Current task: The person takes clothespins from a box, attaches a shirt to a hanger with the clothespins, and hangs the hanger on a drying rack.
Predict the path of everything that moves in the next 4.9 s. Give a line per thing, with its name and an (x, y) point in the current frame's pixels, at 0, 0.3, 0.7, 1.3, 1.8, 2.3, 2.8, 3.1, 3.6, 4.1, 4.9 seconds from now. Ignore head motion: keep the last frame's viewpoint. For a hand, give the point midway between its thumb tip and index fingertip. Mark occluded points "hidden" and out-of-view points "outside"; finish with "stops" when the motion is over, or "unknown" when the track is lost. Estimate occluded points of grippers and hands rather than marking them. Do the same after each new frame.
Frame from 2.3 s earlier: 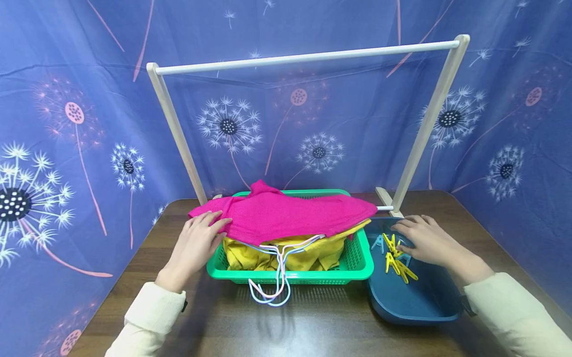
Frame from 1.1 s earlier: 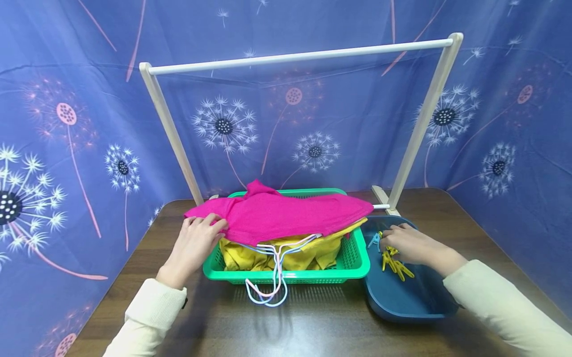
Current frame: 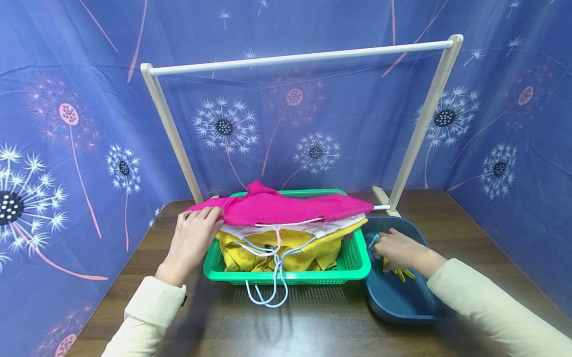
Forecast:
yellow clothespin: (386, 263) (386, 263) (386, 263) (382, 263) (381, 262) (381, 262) (384, 250) (387, 241) (394, 223) (383, 203) (357, 194)
left hand: (225, 220) (225, 217) (224, 215) (224, 209) (224, 207) (224, 204) stops
right hand: (389, 271) (388, 271) (384, 267) (389, 274) (389, 274) (383, 264) (388, 253) (396, 246) (402, 225) (393, 204) (371, 194)

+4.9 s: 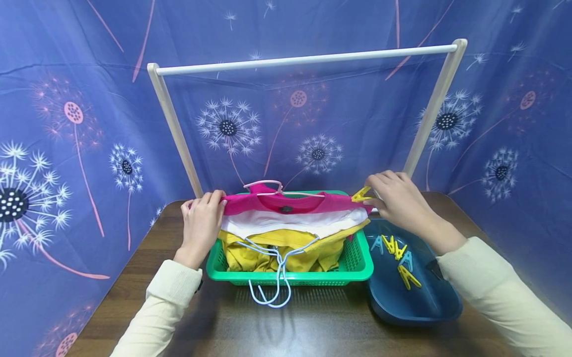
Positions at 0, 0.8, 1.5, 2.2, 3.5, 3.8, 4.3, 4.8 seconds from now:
yellow clothespin: (361, 195) (348, 195) (345, 194) stops
right hand: (374, 196) (361, 194) (359, 194) (352, 195) (390, 216) (392, 230) (387, 245) (383, 246)

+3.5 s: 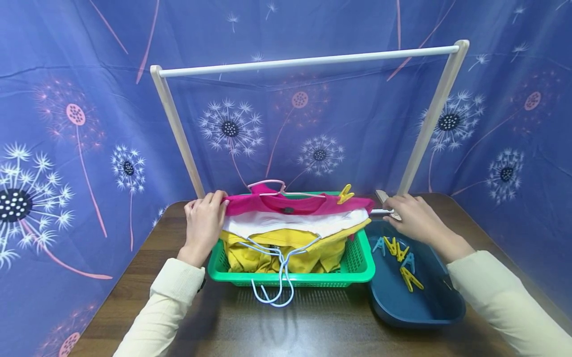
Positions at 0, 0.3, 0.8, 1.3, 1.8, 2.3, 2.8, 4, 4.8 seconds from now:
blue clothespin: (379, 246) (379, 246) (379, 246) (379, 246) hidden hidden hidden (392, 232) (396, 212)
right hand: (393, 217) (394, 231) (390, 246) (385, 247) (383, 248) (384, 250) (381, 251) (396, 238) (397, 212)

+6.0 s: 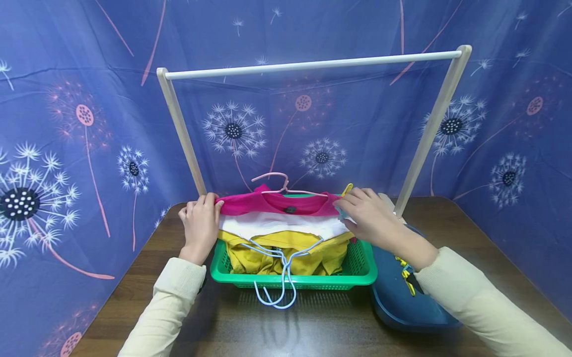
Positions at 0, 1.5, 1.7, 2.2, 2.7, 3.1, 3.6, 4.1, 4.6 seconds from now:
blue clothespin: (342, 213) (264, 228) (256, 226) (242, 211) (236, 203) (238, 200) (238, 196) stops
right hand: (345, 214) (265, 223) (257, 222) (242, 206) (239, 195) stops

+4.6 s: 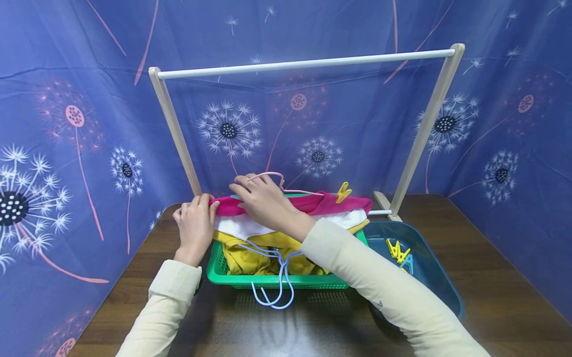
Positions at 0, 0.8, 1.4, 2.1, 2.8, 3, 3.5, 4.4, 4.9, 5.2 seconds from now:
magenta T-shirt on pink hanger: (295, 204) (288, 201) (286, 204) (285, 204) (287, 204) (286, 202) (287, 195) (291, 182) (300, 171) (310, 166)
left hand: (218, 203) (219, 202) (218, 202) (219, 202) (219, 201) (219, 200) (219, 189) (222, 161) (231, 142) (241, 131)
right hand: (239, 195) (272, 219) (314, 203) (354, 190) (357, 200) (357, 198) (359, 188) (371, 161) (388, 143) (405, 135)

